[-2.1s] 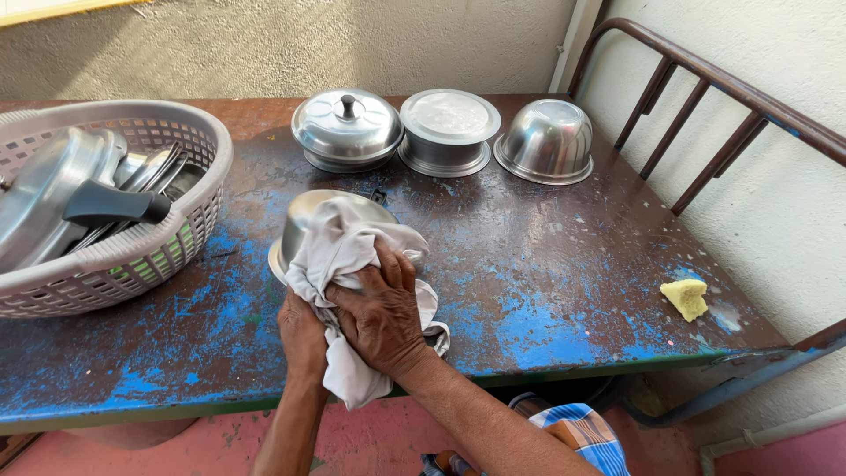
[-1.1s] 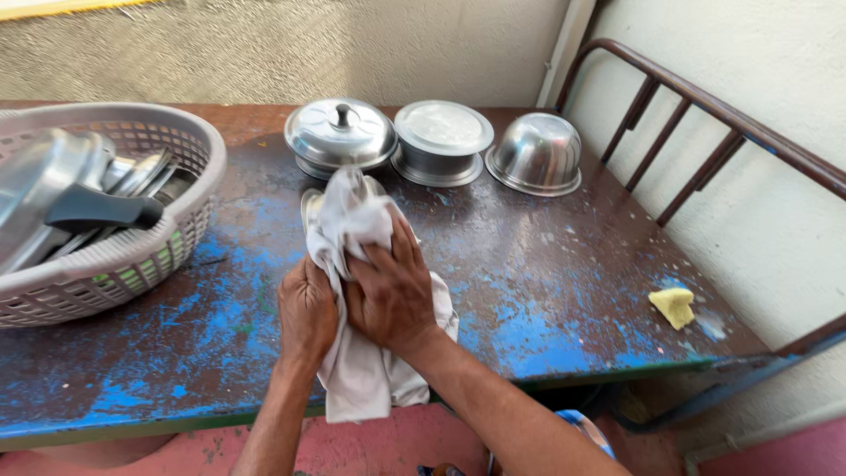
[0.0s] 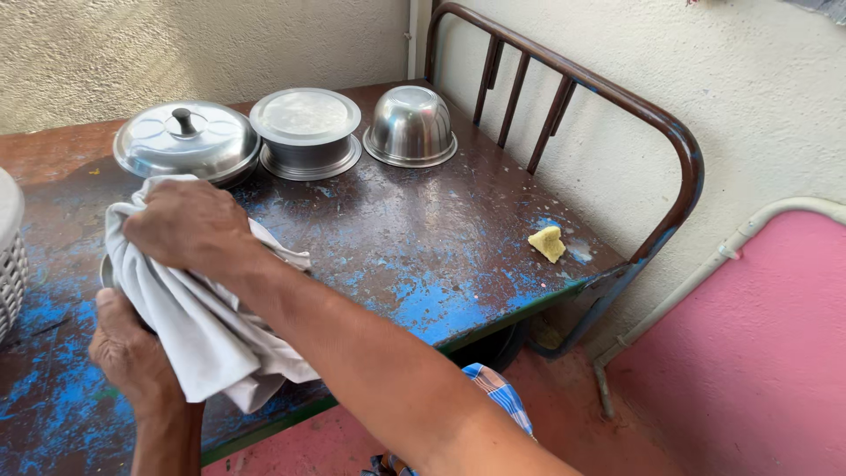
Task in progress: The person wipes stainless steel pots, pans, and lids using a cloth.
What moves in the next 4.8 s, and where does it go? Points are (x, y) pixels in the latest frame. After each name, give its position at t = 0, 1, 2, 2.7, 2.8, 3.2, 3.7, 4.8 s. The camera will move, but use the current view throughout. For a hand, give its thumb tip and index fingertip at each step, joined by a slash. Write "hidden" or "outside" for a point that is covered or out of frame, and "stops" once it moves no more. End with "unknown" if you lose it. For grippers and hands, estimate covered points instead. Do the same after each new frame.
steel saucepan with black handle: (111, 268) (148, 271) (152, 270) (128, 265) (150, 256) (177, 273) (185, 256) (181, 261)
white cloth: (198, 311) (247, 320) (264, 345) (233, 336) (248, 333) (299, 315) (306, 305) (287, 350)
left hand: (108, 293)/(153, 280) (97, 294)/(151, 291) (13, 318)/(64, 274) (62, 329)/(94, 288) (77, 313)/(112, 279) (75, 281)/(112, 253) (100, 293)/(129, 259) (96, 297)/(106, 280)
right hand: (135, 219)/(150, 220) (209, 246)/(208, 242) (230, 262)/(200, 278) (200, 231)/(178, 242) (219, 225)/(195, 237) (269, 206)/(242, 224) (267, 224)/(242, 224) (198, 309)/(205, 252)

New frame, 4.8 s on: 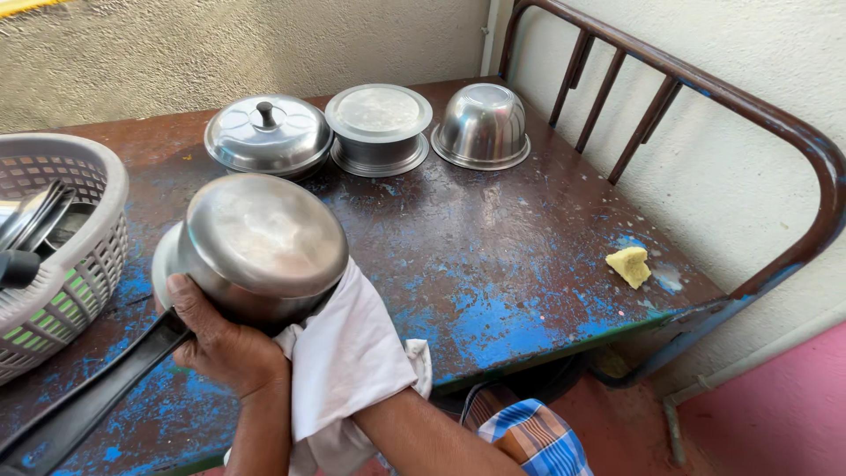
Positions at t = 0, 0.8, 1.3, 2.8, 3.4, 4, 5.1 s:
steel saucepan with black handle: (254, 254) (308, 208) (268, 206) (251, 234) (241, 225) (258, 218) (258, 225)
white cloth: (346, 357) (393, 295) (361, 302) (323, 363) (324, 352) (330, 347) (324, 360)
left hand: (177, 284)/(187, 265) (299, 277)/(293, 260) (310, 291)/(316, 296) (257, 285)/(293, 279) (236, 308)/(272, 284) (194, 313)/(270, 300) (163, 324)/(254, 315)
right hand: (266, 306)/(277, 248) (331, 271)/(334, 207) (297, 249)/(301, 219) (261, 320)/(257, 297) (264, 302)/(262, 293) (262, 308)/(261, 297) (265, 308)/(257, 301)

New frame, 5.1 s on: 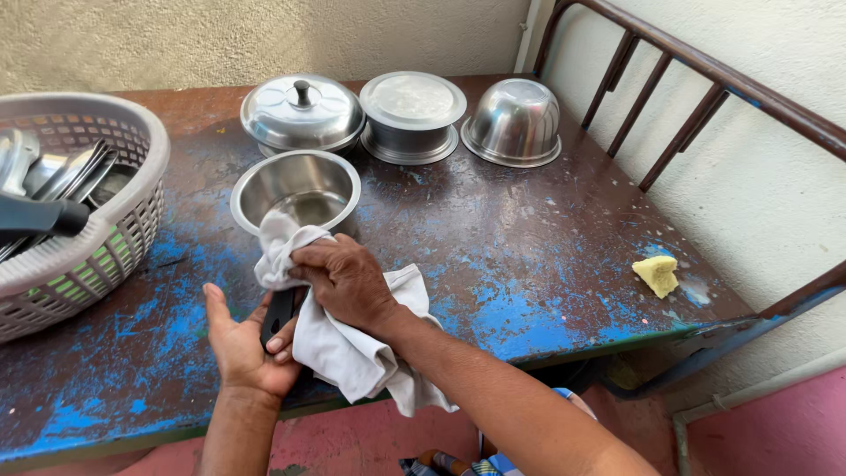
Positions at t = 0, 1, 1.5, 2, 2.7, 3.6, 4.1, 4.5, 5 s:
steel saucepan with black handle: (296, 200) (302, 198) (314, 194) (297, 204) (303, 206) (301, 199) (307, 202) (302, 205) (301, 199)
white cloth: (349, 337) (344, 337) (355, 332) (356, 358) (346, 378) (343, 366) (352, 374) (359, 344) (350, 364)
left hand: (200, 285)/(284, 286) (207, 281)/(287, 283) (211, 280)/(297, 281) (193, 280)/(281, 278) (226, 292)/(315, 273) (218, 289)/(301, 279) (223, 284)/(311, 272) (289, 275)/(299, 260) (285, 267)/(305, 256)
right hand: (298, 280)/(291, 273) (295, 275)/(296, 261) (305, 267)/(300, 259) (317, 298)/(310, 289) (294, 307)/(298, 295) (292, 291)/(302, 278) (285, 310)/(291, 293) (343, 225)/(343, 223) (314, 281)/(311, 277)

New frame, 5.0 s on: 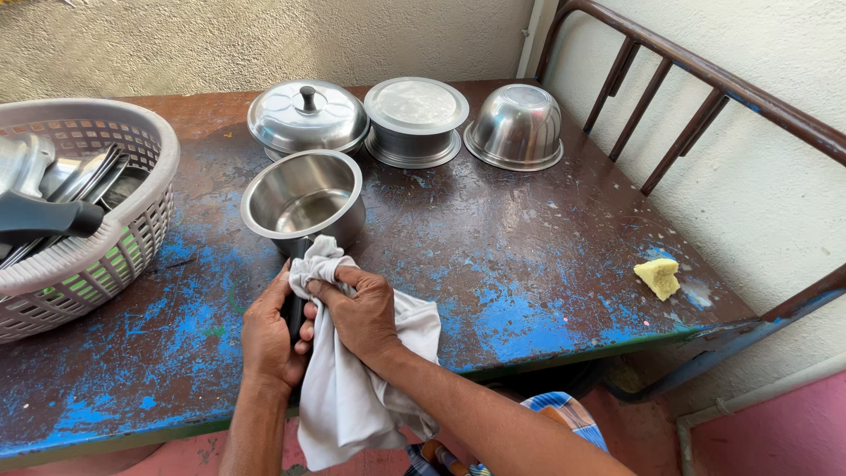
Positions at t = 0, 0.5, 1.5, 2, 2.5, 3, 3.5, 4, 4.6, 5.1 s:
steel saucepan with black handle: (303, 205) (312, 203) (322, 201) (307, 199) (299, 207) (293, 208) (301, 207) (301, 208) (297, 205) (297, 201)
white cloth: (349, 368) (358, 358) (349, 363) (343, 367) (342, 383) (346, 382) (346, 365) (351, 370) (350, 358) (358, 343)
left hand: (287, 271)/(305, 261) (284, 279)/(305, 272) (294, 272)/(309, 258) (279, 273)/(299, 266) (276, 277)/(302, 268) (276, 275)/(303, 265) (280, 279)/(295, 271) (284, 278)/(300, 271) (289, 274)/(308, 267) (324, 298)/(316, 258)
right hand: (315, 285)/(311, 281) (311, 277)/(312, 267) (318, 271)/(317, 260) (304, 293)/(309, 282) (300, 319)/(302, 309) (306, 311)/(310, 300) (308, 280)/(311, 271) (308, 292)/(311, 283) (311, 278)/(313, 271) (341, 230)/(341, 215)

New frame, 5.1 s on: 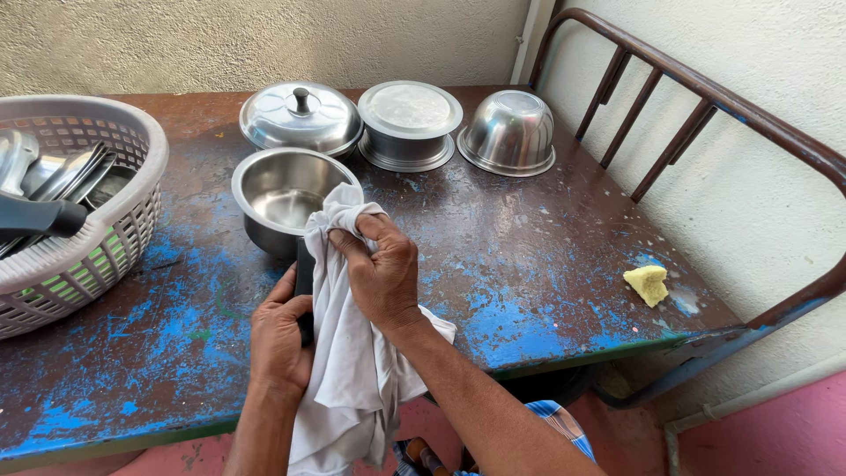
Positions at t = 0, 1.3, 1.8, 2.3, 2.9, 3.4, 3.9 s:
steel saucepan with black handle: (291, 201) (332, 187) (332, 205) (337, 213) (336, 211) (331, 216) (324, 205)
white cloth: (350, 344) (358, 366) (354, 365) (354, 371) (348, 386) (354, 378) (350, 366)
left hand: (317, 298)/(309, 258) (315, 293)/(310, 263) (306, 295)/(283, 269) (246, 289)/(294, 282) (257, 288)/(280, 276) (227, 301)/(283, 280) (223, 298)/(282, 275)
right hand: (334, 230)/(334, 215) (327, 255)/(327, 243) (321, 263)/(324, 254) (318, 278)/(317, 274) (284, 320)/(282, 288) (284, 317)/(281, 303) (295, 292)/(290, 282)

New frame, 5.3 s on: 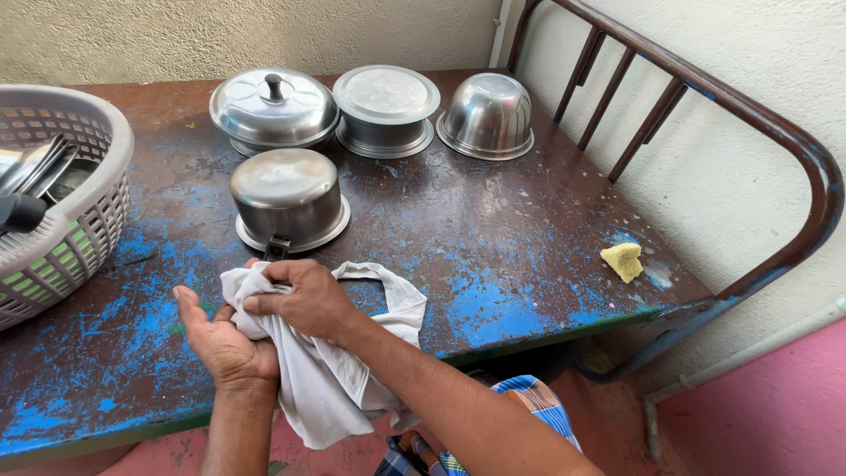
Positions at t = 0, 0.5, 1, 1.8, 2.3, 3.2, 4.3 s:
steel saucepan with black handle: (288, 201) (291, 197) (286, 200) (294, 196) (285, 199) (269, 199) (272, 176)
white cloth: (321, 364) (327, 365) (320, 361) (324, 359) (324, 375) (328, 373) (332, 338)
left hand: (175, 294)/(252, 272) (228, 281)/(252, 270) (214, 282)/(243, 274) (253, 288)/(259, 270) (247, 288)/(256, 269) (242, 289)/(254, 270) (287, 290)/(253, 252)
right hand: (236, 311)/(234, 290) (272, 268)/(274, 260) (250, 286)/(261, 277) (277, 261)/(290, 263) (270, 276)/(283, 282) (262, 297)/(280, 302) (298, 221)/(296, 210)

